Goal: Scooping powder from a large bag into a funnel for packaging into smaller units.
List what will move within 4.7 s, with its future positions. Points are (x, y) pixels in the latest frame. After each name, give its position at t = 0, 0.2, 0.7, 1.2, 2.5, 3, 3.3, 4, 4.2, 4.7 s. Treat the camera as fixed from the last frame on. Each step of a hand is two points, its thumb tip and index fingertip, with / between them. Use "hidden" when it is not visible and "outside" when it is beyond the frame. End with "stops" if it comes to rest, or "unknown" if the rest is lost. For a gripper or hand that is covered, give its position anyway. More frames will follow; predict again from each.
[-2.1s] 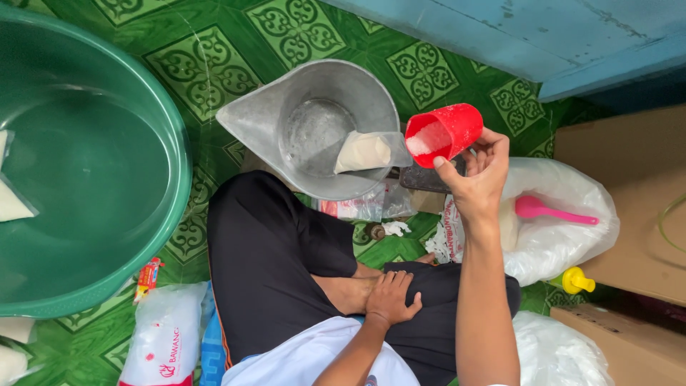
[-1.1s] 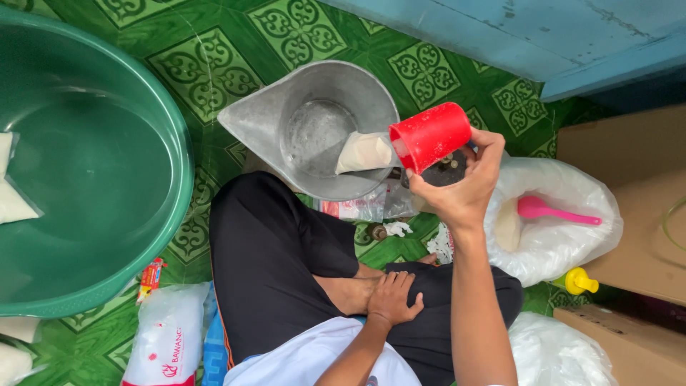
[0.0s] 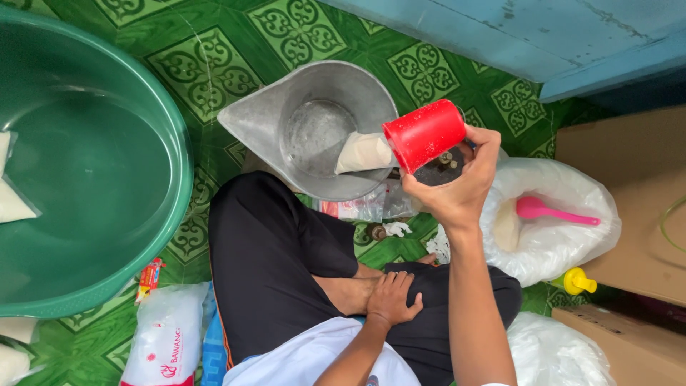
red plastic cup: (424, 135) (423, 135) (434, 137) (444, 138) (432, 137) (439, 134) (451, 138) (560, 186) (603, 206) (664, 224)
right hand: (405, 167)/(461, 132) (405, 168)/(461, 133) (416, 169)/(470, 136) (417, 168)/(475, 135) (413, 166)/(469, 133) (428, 162)/(475, 136) (438, 163)/(474, 138) (503, 185)/(484, 161) (517, 206)/(506, 192) (538, 226)/(578, 212)

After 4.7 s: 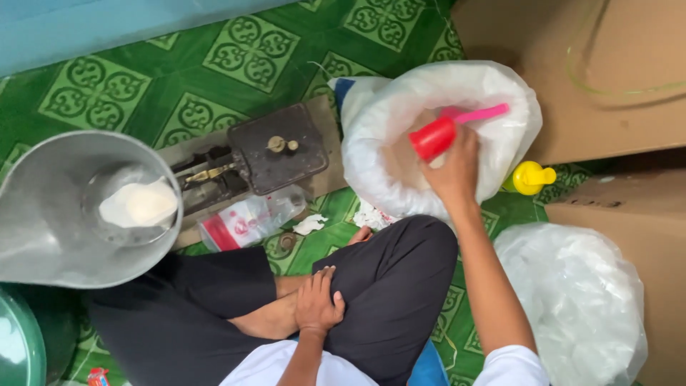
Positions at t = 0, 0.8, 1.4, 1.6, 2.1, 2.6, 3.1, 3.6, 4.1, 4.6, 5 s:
red plastic cup: (433, 139) (450, 130) (464, 148) (467, 153) (447, 149) (447, 149) (447, 149) (447, 149) (447, 149) (447, 149) (446, 139)
pink plastic spoon: (469, 116) (469, 116) (469, 116) (469, 116) (469, 116) (451, 134) (464, 126) stops
left hand: (340, 292)/(333, 266) (338, 292)/(332, 267) (339, 292)/(331, 267) (339, 289)/(333, 268) (355, 234)/(344, 221) (370, 221)/(355, 205) (384, 209)/(381, 199) (411, 165)/(407, 166) (403, 161)/(398, 158) (426, 169)/(420, 168) (420, 159)/(416, 169)
right hand: (419, 160)/(453, 122) (419, 149)/(452, 135) (433, 173)/(464, 145) (441, 179)/(467, 150) (464, 150)/(469, 130) (440, 153)/(448, 147) (433, 156)/(440, 162) (439, 160)/(442, 174) (442, 161)/(445, 174) (452, 161)/(458, 170) (437, 168)/(457, 167)

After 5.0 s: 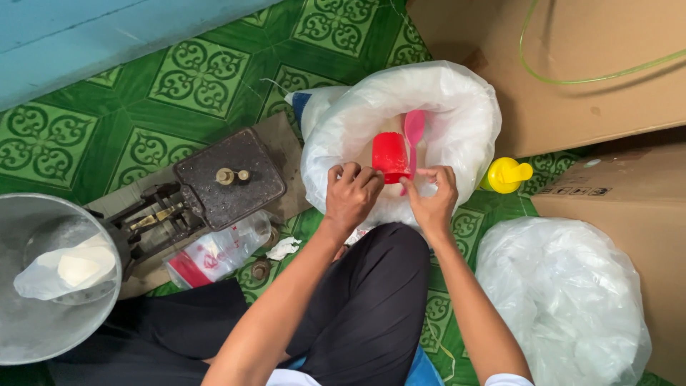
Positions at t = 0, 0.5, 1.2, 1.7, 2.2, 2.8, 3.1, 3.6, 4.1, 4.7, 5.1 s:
red plastic cup: (390, 157) (382, 154) (383, 153) (383, 154) (380, 160) (380, 163) (381, 166) (386, 168) (386, 159) (404, 133) (391, 137)
left hand: (380, 172)/(377, 183) (373, 169)/(369, 181) (373, 169)/(368, 178) (372, 169)/(367, 178) (373, 173)/(368, 181) (373, 178)/(369, 182) (373, 179)/(368, 184) (380, 176)/(373, 182) (380, 177)/(373, 183) (363, 178)/(360, 178) (370, 180)/(375, 164)
right hand: (401, 179)/(421, 175) (416, 192)/(417, 153) (417, 197)/(418, 152) (409, 191)/(384, 153) (414, 186)/(406, 140) (408, 190)/(384, 149) (407, 190)/(379, 147) (421, 177)/(402, 142) (395, 191)/(402, 131) (394, 150)/(424, 123) (379, 158)/(407, 119)

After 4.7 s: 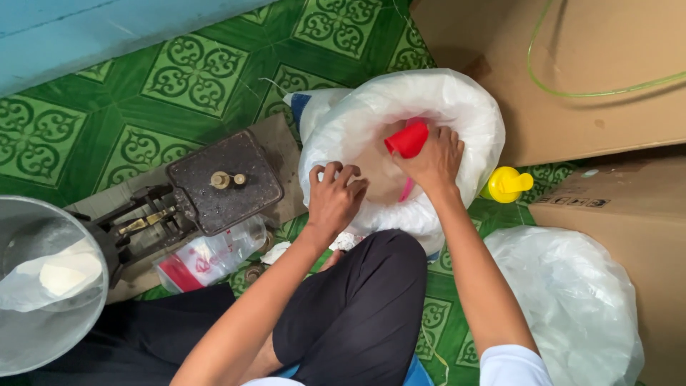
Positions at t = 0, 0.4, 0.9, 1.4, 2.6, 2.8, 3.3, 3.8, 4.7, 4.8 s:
red plastic cup: (407, 140) (394, 143) (383, 150) (383, 150) (383, 150) (383, 150) (391, 147) (415, 143) (426, 136) (429, 135)
pink plastic spoon: (409, 180) (409, 180) (409, 180) (429, 153) (418, 144) (407, 135) (409, 129) (428, 129) (440, 121) (444, 118)
left hand: (364, 185)/(362, 185) (371, 188)/(376, 171) (359, 202)/(362, 189) (351, 211)/(353, 197) (351, 225)/(327, 192) (350, 226)/(328, 193) (350, 225)/(319, 191) (348, 221)/(303, 194) (358, 199)/(305, 184) (359, 201)/(307, 184)
right hand: (396, 157)/(427, 131) (381, 165)/(410, 126) (411, 174)/(427, 165) (434, 179)/(442, 186) (433, 151)/(436, 148) (415, 156)/(417, 148) (408, 145)/(413, 143) (435, 141)/(443, 132) (446, 126)/(447, 119) (450, 127)/(452, 116)

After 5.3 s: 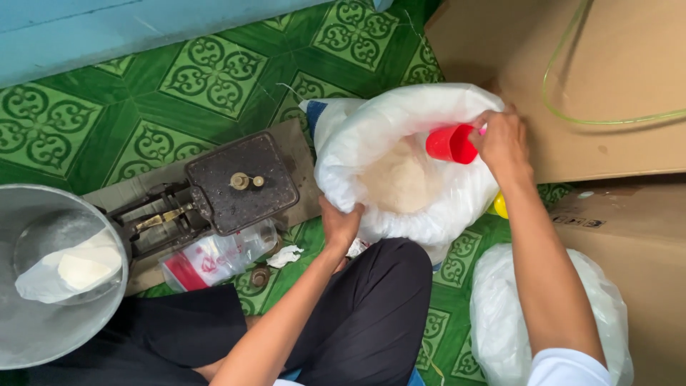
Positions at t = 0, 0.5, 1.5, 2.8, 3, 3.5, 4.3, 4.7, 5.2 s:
red plastic cup: (452, 144) (450, 188) (463, 178) (418, 142) (417, 147) (408, 155) (399, 150) (401, 157) (401, 157)
pink plastic spoon: (476, 130) (457, 188) (516, 185) (420, 136) (423, 136) (435, 139) (421, 129) (428, 140) (428, 140)
large white sack of powder: (411, 167) (413, 172) (419, 173) (394, 163) (395, 161) (397, 160) (409, 154) stops
left hand: (361, 204)/(330, 195) (368, 212)/(336, 197) (355, 219)/(327, 197) (346, 228)/(300, 207) (365, 232)/(342, 192) (344, 160)/(337, 110) (358, 127)/(360, 90) (361, 131)/(361, 93) (348, 125)/(351, 121)
right hand: (478, 133)/(476, 127) (486, 173)/(484, 168) (516, 158)/(506, 149) (449, 137)/(441, 138) (438, 139)/(438, 136) (428, 148)/(431, 150) (419, 165)/(422, 139) (437, 139)/(444, 125) (406, 106)/(406, 74)

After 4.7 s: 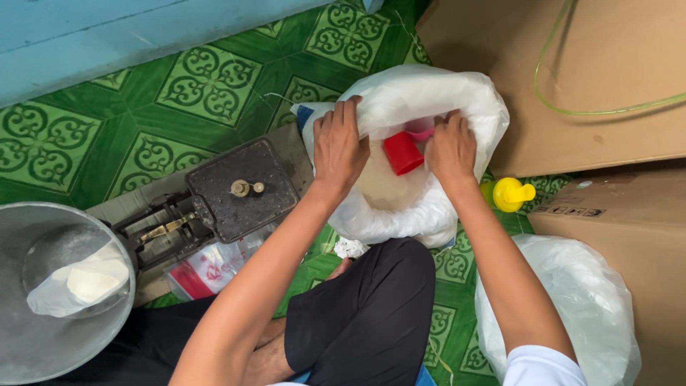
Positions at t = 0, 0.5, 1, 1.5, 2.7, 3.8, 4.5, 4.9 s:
large white sack of powder: (407, 155) (405, 156) (400, 163) (396, 153) (392, 157) (389, 168) (393, 180) (399, 176)
left hand: (357, 135)/(356, 99) (345, 130)/(347, 125) (340, 126)/(344, 133) (332, 111)/(322, 106) (368, 218)/(325, 201) (346, 214)/(349, 203) (343, 238)/(320, 221) (398, 154)/(411, 116)
right hand: (433, 139)/(440, 125) (401, 109)/(399, 77) (391, 87)/(399, 88) (386, 78)/(392, 42) (439, 216)/(457, 220) (444, 222)/(426, 216) (455, 238)/(476, 234) (452, 199)/(486, 176)

